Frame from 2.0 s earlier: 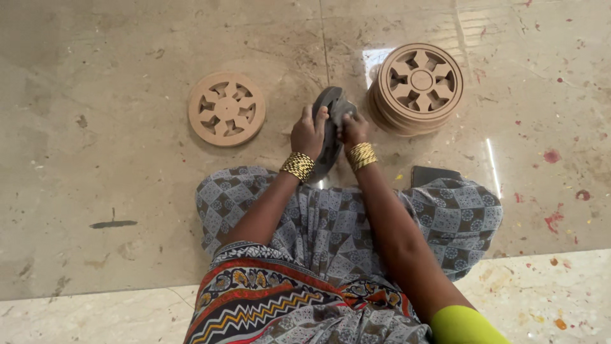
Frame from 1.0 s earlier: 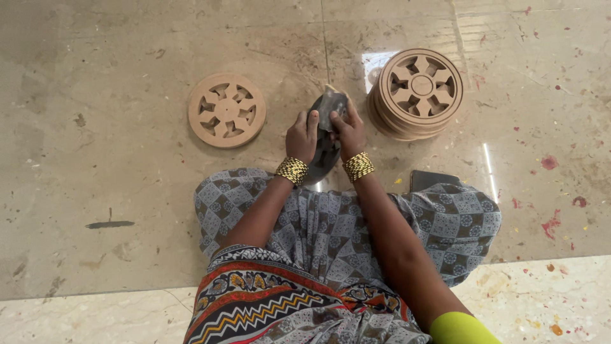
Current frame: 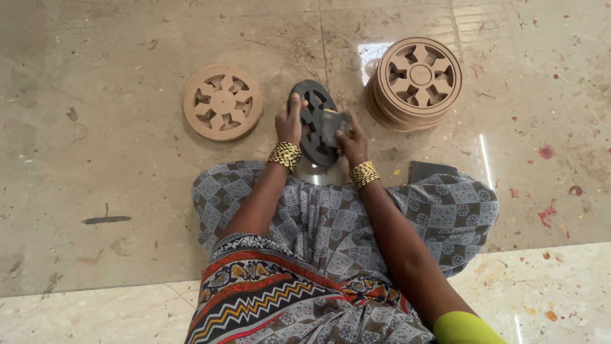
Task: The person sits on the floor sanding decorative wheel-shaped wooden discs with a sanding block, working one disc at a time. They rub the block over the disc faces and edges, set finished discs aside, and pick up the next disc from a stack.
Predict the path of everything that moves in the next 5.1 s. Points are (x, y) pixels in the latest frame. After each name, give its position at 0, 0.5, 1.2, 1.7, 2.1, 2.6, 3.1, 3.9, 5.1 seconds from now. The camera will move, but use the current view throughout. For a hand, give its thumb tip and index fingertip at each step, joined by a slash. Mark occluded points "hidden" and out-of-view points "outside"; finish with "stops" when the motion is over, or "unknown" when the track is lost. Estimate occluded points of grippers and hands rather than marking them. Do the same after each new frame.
black wheel-shaped disc: (314, 124) (329, 112) (304, 114) (307, 119) (310, 124) (318, 124) stops
dark gray sanding pad: (334, 127) (381, 110) (316, 126) (326, 129) (323, 113) (340, 103) (332, 107) (329, 100) (337, 118)
left hand: (293, 92)/(303, 98) (323, 96)/(321, 84) (301, 83)/(293, 73) (288, 92)/(287, 86) (295, 92)/(303, 97) (299, 95)/(307, 97) (306, 97)/(310, 97) (307, 97)/(313, 98) (308, 93)/(301, 97)
right hand: (335, 133)/(342, 117) (382, 115)/(382, 113) (318, 135)/(316, 131) (323, 134)/(323, 132) (324, 119)/(324, 121) (344, 109)/(342, 107) (333, 104)/(334, 98) (336, 98)/(351, 80) (337, 120)/(342, 113)

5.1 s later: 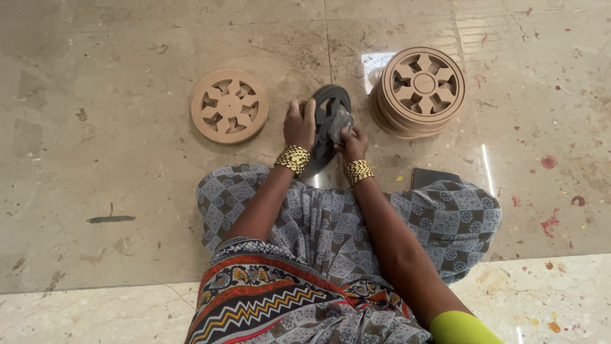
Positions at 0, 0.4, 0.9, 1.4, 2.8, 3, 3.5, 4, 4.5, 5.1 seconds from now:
black wheel-shaped disc: (324, 131) (326, 132) (329, 137) (337, 135) (329, 131) (325, 130) (324, 128) (324, 125) (333, 133) (338, 133)
dark gray sanding pad: (341, 124) (349, 112) (346, 104) (353, 106) (344, 103) (341, 132) (335, 137) (332, 141) (344, 116) (339, 100)
left hand: (314, 99)/(306, 103) (309, 97)/(309, 101) (322, 113)/(318, 115) (338, 126)/(330, 112) (326, 106)/(317, 105) (320, 107)/(312, 107) (319, 102)/(311, 102) (316, 101)/(307, 103) (335, 112)/(321, 104) (340, 120)/(331, 107)
right hand: (341, 126)/(346, 120) (353, 117)/(357, 105) (348, 107)/(353, 98) (360, 107)/(370, 91) (340, 104)/(347, 99) (342, 126)/(340, 125) (330, 133)/(336, 130) (330, 142)/(339, 134) (343, 123)/(355, 113) (345, 108)/(341, 99)

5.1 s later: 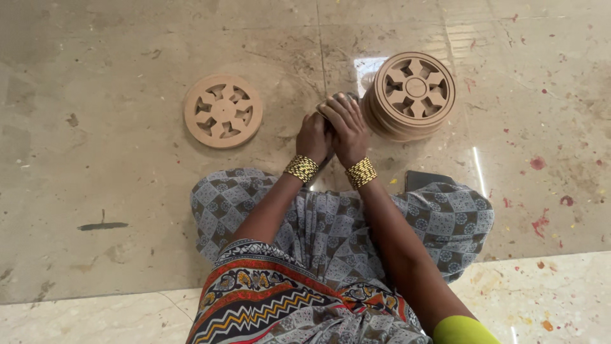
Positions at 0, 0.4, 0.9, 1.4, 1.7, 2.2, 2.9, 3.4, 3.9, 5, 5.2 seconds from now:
dark gray sanding pad: (332, 104) (328, 104) (367, 117) (330, 106) (324, 111) (342, 107) (333, 111) (340, 108) hidden (328, 107) (339, 107)
left hand: (333, 124)/(325, 111) (326, 124)/(319, 108) (327, 132)/(321, 122) (331, 126)/(324, 114) (329, 127)/(324, 117) (328, 126)/(321, 119) (336, 125)/(326, 114) (333, 128)/(323, 115) (334, 118)/(323, 111) (318, 111)/(316, 114) (317, 114)/(314, 116)
right hand: (338, 113)/(334, 103) (332, 118)/(325, 103) (358, 120)/(360, 105) (341, 117)/(331, 101) (337, 118)/(329, 102) (352, 120)/(343, 100) (344, 119)/(337, 104) (349, 116)/(339, 97) (345, 117)/(349, 100) (327, 128)/(329, 111) (344, 113)/(342, 98)

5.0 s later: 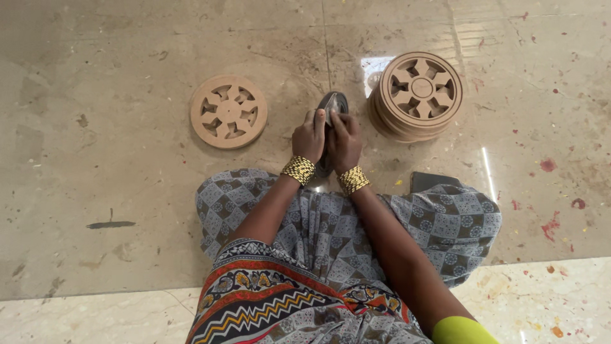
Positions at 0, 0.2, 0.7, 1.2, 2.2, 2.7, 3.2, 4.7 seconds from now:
black wheel-shaped disc: (327, 135) (328, 138) (324, 139) (323, 130) (337, 136) (343, 136) (343, 139) (333, 147)
dark gray sanding pad: (332, 108) (343, 108) (333, 103) (324, 129) (345, 107) (368, 106) (355, 110) (336, 115)
left hand: (322, 112)/(320, 115) (322, 115)/(319, 117) (316, 116)/(314, 119) (315, 115)/(308, 116) (336, 132)/(329, 121) (335, 140)/(326, 131) (345, 129)/(338, 117) (336, 128)/(326, 120)
right hand: (332, 129)/(333, 112) (348, 114)/(347, 98) (335, 118)/(337, 100) (323, 147)/(322, 127) (356, 112)/(347, 95) (380, 118)/(371, 100) (361, 123)/(358, 103) (345, 131)/(339, 106)

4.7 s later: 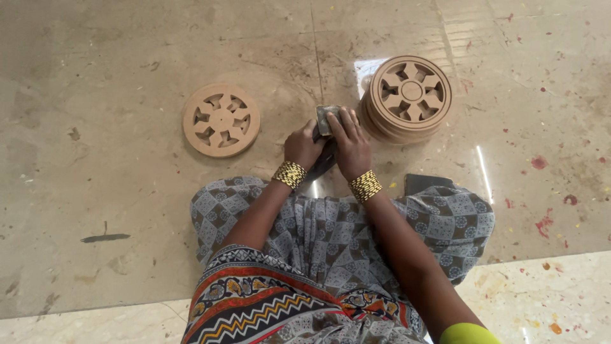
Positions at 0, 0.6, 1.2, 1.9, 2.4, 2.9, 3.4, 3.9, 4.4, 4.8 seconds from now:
black wheel-shaped disc: (326, 152) (340, 141) (339, 140) (336, 145) (332, 145) (333, 147) (307, 140) (243, 120) (229, 123) (226, 125)
dark gray sanding pad: (327, 120) (368, 114) (366, 125) (348, 118) (350, 108) (351, 116) (349, 144) (293, 108) (273, 114) (310, 102)
left hand: (328, 133)/(318, 126) (329, 143)/(319, 132) (333, 142)/(323, 137) (331, 145)/(324, 136) (330, 136)/(319, 128) (334, 141)/(324, 134) (283, 126)/(279, 128) (202, 124)/(221, 140) (207, 134)/(223, 159) (251, 117)/(249, 130)
right hand: (337, 136)/(330, 112) (374, 122)/(369, 106) (368, 130)/(362, 114) (358, 133)/(349, 113) (357, 124)/(350, 103) (360, 130)/(355, 109) (334, 158)/(346, 161) (293, 119)/(287, 103) (271, 119)/(273, 102) (315, 101)/(311, 92)

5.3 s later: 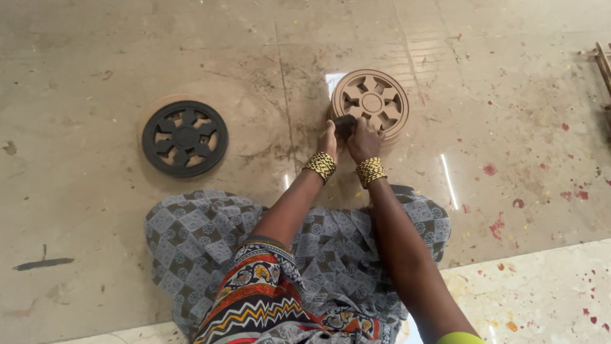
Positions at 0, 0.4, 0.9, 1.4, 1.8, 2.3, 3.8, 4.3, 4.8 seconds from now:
dark gray sanding pad: (344, 125) (310, 135) (305, 136) (301, 126) (299, 119) (290, 114) (311, 123) (296, 119) (318, 130)
tan wheel-shaped disc with grooved rings: (371, 103) (326, 137) (287, 142) (281, 135) (292, 144) (290, 147) (294, 145) (292, 140) (297, 138)
left hand: (330, 108)/(343, 114) (292, 109)/(299, 125) (277, 112)/(262, 113) (262, 109)/(274, 118) (275, 118)/(279, 123) (281, 121)/(283, 120) (291, 149)/(284, 142) (296, 142)/(285, 133) (296, 143)/(284, 136)
right hand: (351, 120)/(356, 116) (314, 133)/(309, 129) (303, 141)/(306, 120) (284, 158)/(284, 137) (301, 131)/(304, 110) (294, 130)/(296, 107) (317, 129)/(309, 111) (314, 125)/(298, 116) (322, 131)/(315, 115)

